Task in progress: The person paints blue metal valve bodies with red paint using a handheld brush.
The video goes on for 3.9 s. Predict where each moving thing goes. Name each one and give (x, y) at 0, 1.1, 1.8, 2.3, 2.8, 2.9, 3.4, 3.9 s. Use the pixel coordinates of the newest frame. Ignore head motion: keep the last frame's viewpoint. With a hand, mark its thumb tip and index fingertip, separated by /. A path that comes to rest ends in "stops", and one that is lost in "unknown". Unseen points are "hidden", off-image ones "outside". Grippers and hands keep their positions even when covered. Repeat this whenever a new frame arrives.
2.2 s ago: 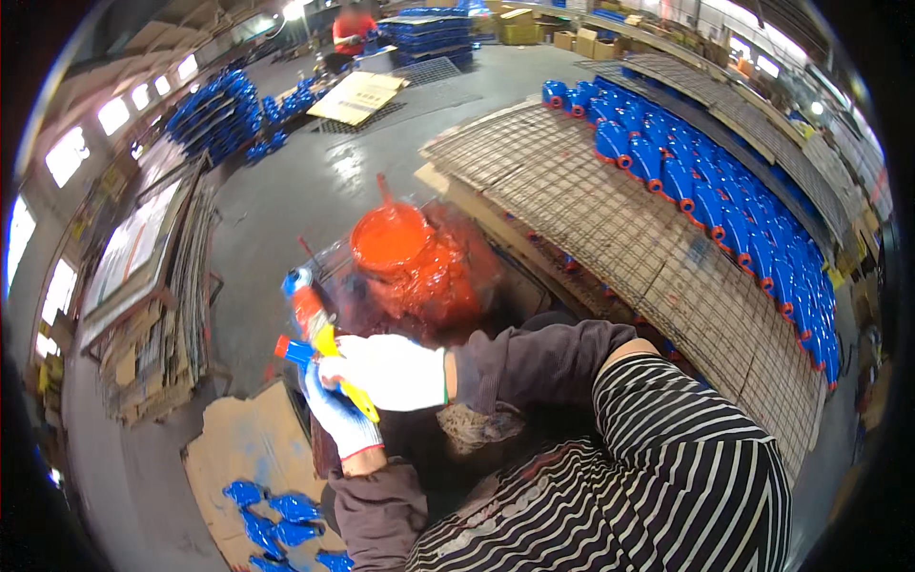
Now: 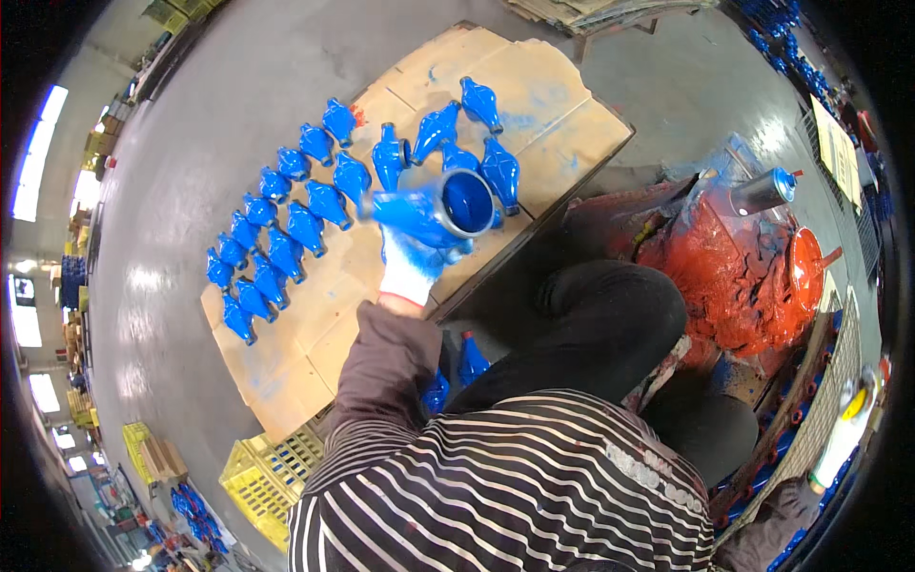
yellow-handled paintbrush: (855, 405) (822, 311) (853, 322) (851, 339) (846, 343) (844, 338) (842, 316) (835, 296)
blue metal valve body: (429, 212) (754, 217) (786, 266) (783, 284) (780, 279) (778, 277) (758, 253) (760, 300)
left hand: (405, 186)/(451, 184) (751, 172)/(764, 189) (781, 308)/(789, 239) (772, 312)/(795, 253) (781, 233)/(788, 257) (776, 229)/(788, 261) (763, 230)/(784, 266) (743, 306)/(779, 278)
right hand: (854, 392)/(868, 378) (819, 303)/(820, 299) (851, 320)/(852, 311) (844, 328)/(852, 314) (847, 347)/(851, 325) (848, 347)/(851, 325) (846, 330)/(849, 309) (829, 293)/(826, 294)

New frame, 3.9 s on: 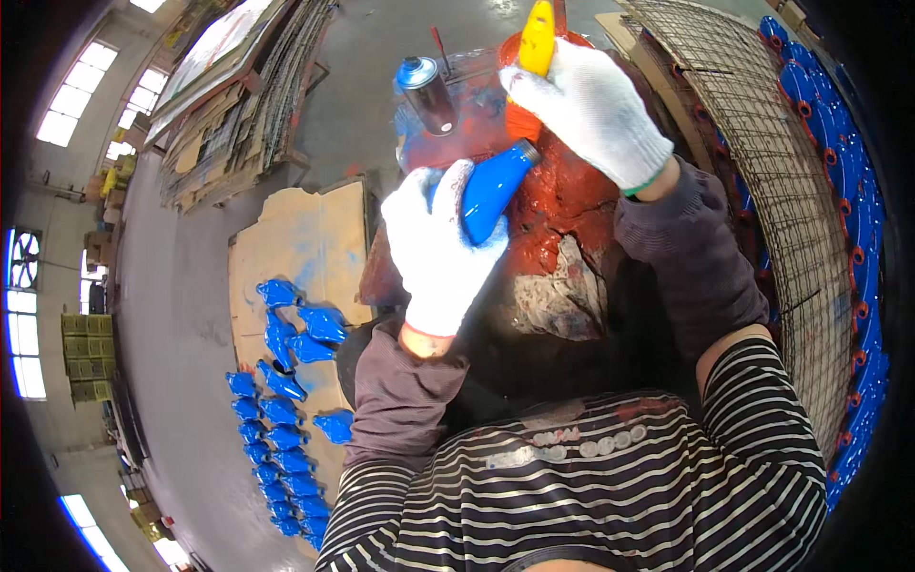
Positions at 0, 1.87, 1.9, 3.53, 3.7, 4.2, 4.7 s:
yellow-handled paintbrush: (532, 64) (601, 55) (596, 57) (588, 81) (596, 83) (549, 71) (475, 138)
blue metal valve body: (486, 197) (460, 211) (458, 210) (502, 229) (502, 231) (468, 209) (428, 144)
left hand: (490, 219)/(462, 165) (421, 185)/(477, 178) (417, 181)/(467, 172) (480, 186)/(495, 181) (513, 204)/(528, 192) (440, 193)/(449, 171) (398, 185)/(434, 148)
right hand: (511, 83)/(530, 77) (583, 55)/(582, 56) (582, 59)/(581, 58) (573, 82)/(565, 82) (604, 71)/(583, 68) (551, 74)/(526, 54) (458, 188)/(450, 142)

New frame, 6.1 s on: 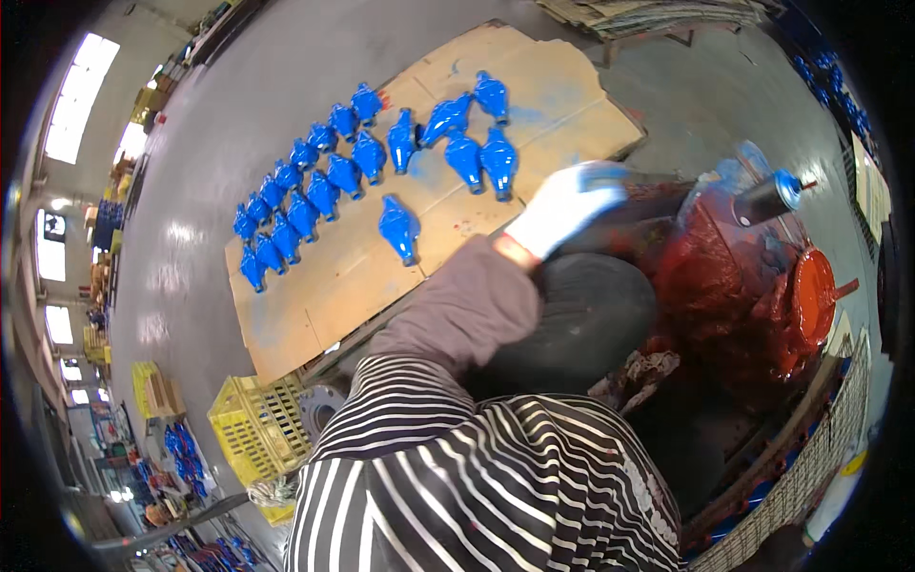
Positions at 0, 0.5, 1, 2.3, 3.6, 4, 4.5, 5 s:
yellow-handled paintbrush: hidden hidden hidden (821, 332) (830, 378) (831, 377) (830, 350) (827, 323)
blue metal valve body: (399, 229) (406, 227) (383, 165) (756, 191) (787, 296) (781, 300) (770, 285) (759, 330)
left hand: (617, 201)/(614, 182) (422, 229)/(395, 206) (398, 163)/(417, 140) (706, 128)/(737, 153) (751, 324)/(771, 246) (758, 231)/(771, 272) (745, 252)/(773, 303) (713, 324)/(756, 282)

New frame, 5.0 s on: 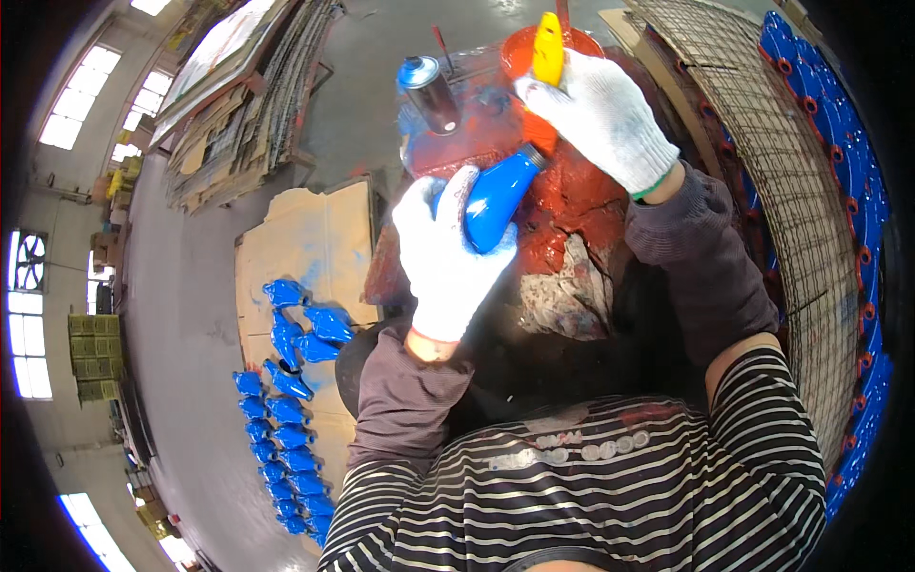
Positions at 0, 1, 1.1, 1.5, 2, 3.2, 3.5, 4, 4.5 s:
yellow-handled paintbrush: (545, 71) (588, 82) (579, 83) (587, 54) (544, 87) (562, 92) (578, 72) (555, 112) (560, 97)
blue metal valve body: (493, 200) (498, 235) (488, 243) (461, 198) (473, 207) (487, 239) (485, 225) (501, 210) (483, 243)
left hand: (503, 229)/(463, 172) (485, 220)/(496, 203) (457, 212)/(506, 194) (497, 194)/(471, 169) (489, 225)/(452, 180) (471, 216)/(483, 209) (453, 210)/(463, 171) (512, 234)/(479, 185) (421, 206)/(506, 184)
right hand: (527, 90)/(543, 82) (608, 64)/(583, 61) (611, 61)/(581, 61) (589, 48)/(578, 48) (524, 94)/(526, 91) (593, 75)/(565, 68) (598, 56)/(576, 60) (526, 134)/(539, 118) (595, 70)/(569, 63)

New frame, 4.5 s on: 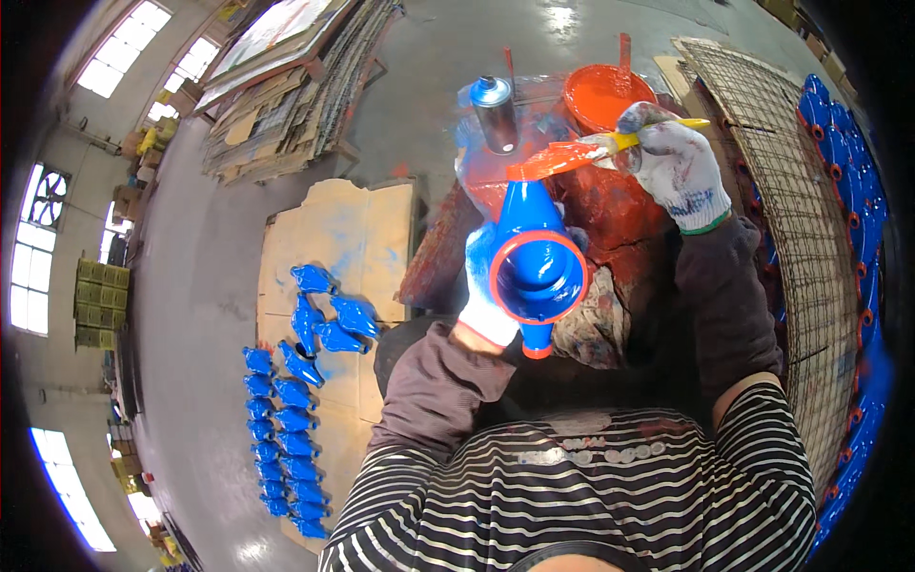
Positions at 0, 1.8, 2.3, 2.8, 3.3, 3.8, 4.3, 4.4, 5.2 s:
yellow-handled paintbrush: (618, 142) hidden hidden (803, 159) (788, 177) (690, 99) (652, 119) (649, 119) (638, 112)
blue metal valve body: (355, 316) (355, 316) (355, 316) (362, 309) (269, 288) (297, 291) (408, 191) (413, 185) (553, 233)
left hand: (483, 220)/(562, 212) (544, 165)/(540, 158) (390, 355)/(367, 338) (375, 321)/(373, 299) (260, 270)/(296, 237) (230, 271)/(295, 198) (365, 197)/(401, 163) (360, 188)/(405, 156) (568, 239)/(504, 172)
right hand: (652, 122)/(630, 112) (779, 69)/(781, 69) unknown

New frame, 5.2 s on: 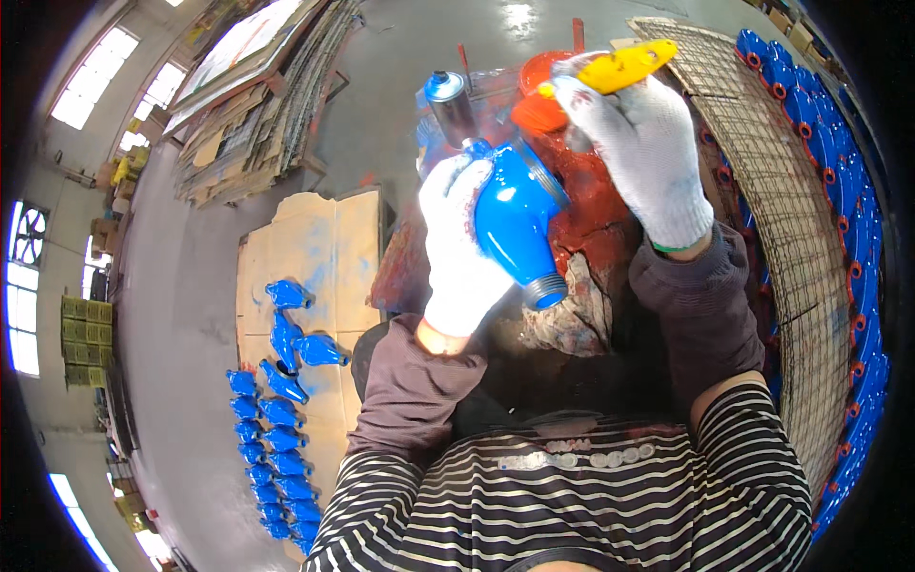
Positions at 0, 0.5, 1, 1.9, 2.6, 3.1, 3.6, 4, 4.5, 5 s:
yellow-handled paintbrush: (589, 80) (600, 147) (597, 123) (560, 110) (593, 129) (602, 110) (611, 102) (553, 123) (566, 149) (596, 131)
blue metal valve body: (515, 214) (468, 186) (476, 197) (512, 227) (516, 241) (491, 247) (479, 228) (519, 238) (515, 231) (513, 261)
left hand: (534, 221)/(461, 158) (518, 216)/(465, 164) (411, 190)/(483, 169) (514, 251)/(492, 198) (513, 232)/(501, 205) (459, 213)/(525, 199) (474, 203)/(481, 177) (527, 264)/(510, 208) (522, 257)/(498, 202) (463, 224)/(511, 213)
right hand: (569, 89)/(565, 87) (579, 156)/(567, 125) (635, 121)/(605, 98) (544, 130)/(559, 122) (578, 136)/(575, 131) (625, 98)/(604, 91) (603, 98)/(592, 95) (537, 150)/(555, 135) (540, 163)/(552, 152) (622, 117)/(595, 115)

